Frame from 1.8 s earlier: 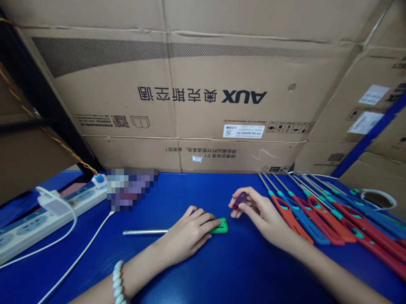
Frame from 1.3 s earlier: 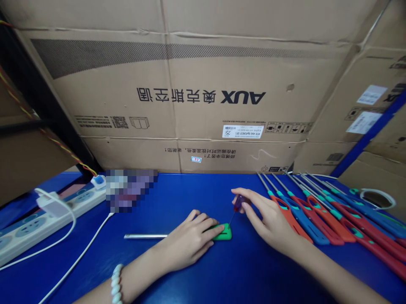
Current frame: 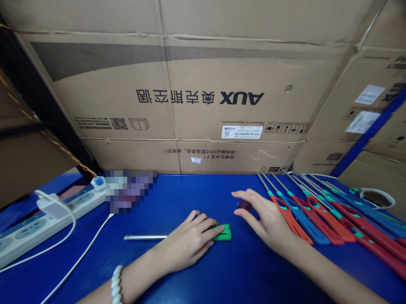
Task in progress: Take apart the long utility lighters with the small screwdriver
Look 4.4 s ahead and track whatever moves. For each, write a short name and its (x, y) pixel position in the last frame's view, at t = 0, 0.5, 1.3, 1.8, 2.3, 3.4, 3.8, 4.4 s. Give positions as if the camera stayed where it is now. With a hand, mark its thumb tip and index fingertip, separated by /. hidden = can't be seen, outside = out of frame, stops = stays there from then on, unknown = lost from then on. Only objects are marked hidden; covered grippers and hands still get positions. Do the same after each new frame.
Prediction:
right hand: (239, 209)/(231, 198) (239, 211)/(229, 202) (242, 206)/(229, 196) (243, 204)/(231, 187) (241, 208)/(229, 191) (238, 213)/(229, 200) stops

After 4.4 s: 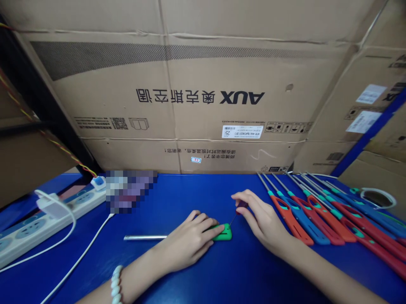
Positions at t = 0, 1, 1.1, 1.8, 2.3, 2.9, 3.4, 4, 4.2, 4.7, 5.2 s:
green long utility lighter: (189, 235) (189, 235) (189, 235) (189, 235) (190, 235) (190, 235) (193, 231) (226, 226) (226, 225) (242, 219) (271, 211)
small purple-handled screwdriver: (240, 209) (233, 216) (233, 218) (239, 210) (237, 213) (236, 217) (249, 217) (263, 217) (267, 217) (270, 213) (292, 206)
left hand: (212, 239)/(227, 231) (213, 239)/(228, 230) (213, 239)/(228, 230) (212, 239)/(227, 231) (213, 240)/(227, 230) (206, 240)/(227, 230) (205, 238)/(228, 229) (201, 221)/(216, 212) (200, 221)/(213, 207) (201, 221)/(210, 203) (202, 221)/(210, 204)
right hand: (242, 206)/(232, 200) (241, 218)/(225, 207) (239, 219)/(226, 213) (240, 211)/(228, 196) (239, 215)/(223, 199) (238, 216)/(221, 203) (233, 219)/(218, 211) (242, 207)/(232, 203) (233, 216)/(226, 216) (237, 216)/(238, 213) (263, 200)/(264, 204)

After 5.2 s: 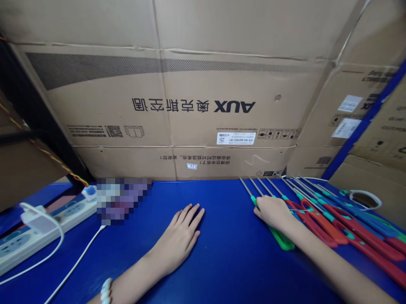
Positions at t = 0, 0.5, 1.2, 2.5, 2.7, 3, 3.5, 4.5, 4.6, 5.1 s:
small purple-handled screwdriver: (287, 210) (263, 209) (230, 208) (229, 201) (233, 198) (234, 203) stops
right hand: (258, 205)/(260, 209) (235, 213)/(236, 214) (240, 216)/(223, 209) (217, 231)/(217, 207) (221, 222)/(223, 202) (218, 232)/(213, 209) unknown

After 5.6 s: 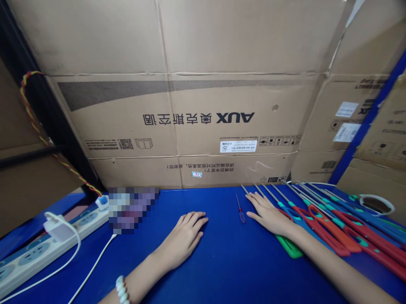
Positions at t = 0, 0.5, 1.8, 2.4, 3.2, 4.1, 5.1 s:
red long utility lighter: (313, 224) (313, 224) (313, 224) (315, 221) (286, 209) (214, 237) (219, 243)
left hand: (202, 231)/(211, 222) (203, 232)/(211, 222) (203, 231)/(211, 222) (203, 231)/(211, 222) (202, 231)/(214, 216) (213, 237)/(205, 234) (218, 247)/(204, 243)
right hand: (246, 212)/(246, 195) (246, 210)/(247, 194) (257, 198)/(261, 189) (286, 198)/(277, 192) (268, 194)/(258, 187) (229, 245)/(217, 233) (228, 241)/(227, 248)

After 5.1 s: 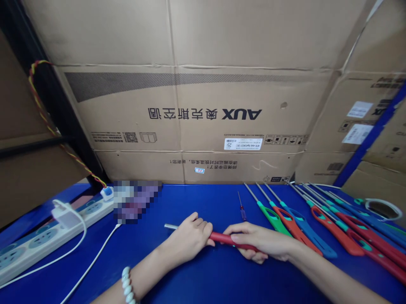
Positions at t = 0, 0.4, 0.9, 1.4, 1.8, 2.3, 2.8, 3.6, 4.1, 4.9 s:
small purple-handled screwdriver: (242, 208) (242, 208) (242, 208) (242, 208) (242, 208) (240, 206) (246, 209) (247, 216) (244, 218) (245, 219)
red long utility lighter: (221, 238) (221, 234) (222, 217) (213, 222) (197, 238) (197, 238) (194, 242) (188, 246) stops
left hand: (218, 242)/(205, 238) (212, 232)/(201, 229) (196, 212)/(187, 217) (207, 229)/(201, 217) (215, 245)/(224, 238) (214, 244)/(225, 238) (209, 251)/(236, 242) (216, 250)/(236, 245) (217, 252)/(232, 245) (218, 254)/(232, 247)
right hand: (229, 237)/(227, 244) (233, 232)/(229, 239) (241, 222)/(234, 215) (235, 228)/(229, 223) (230, 234)/(227, 228) (243, 215)/(239, 209) (243, 212)/(239, 214) (241, 212)/(243, 222) (239, 217)/(240, 225) (238, 217)/(242, 229)

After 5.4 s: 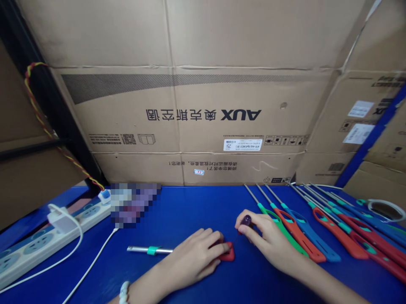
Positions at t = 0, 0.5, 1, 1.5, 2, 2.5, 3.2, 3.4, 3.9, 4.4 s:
right hand: (238, 225)/(240, 235) (233, 228)/(240, 227) (239, 223)/(229, 218) (239, 216)/(234, 216) (240, 217)/(239, 220) (243, 213)/(237, 219) (249, 210)/(239, 219) (245, 216)/(244, 219) (243, 222)/(246, 218) (243, 217)/(244, 218)

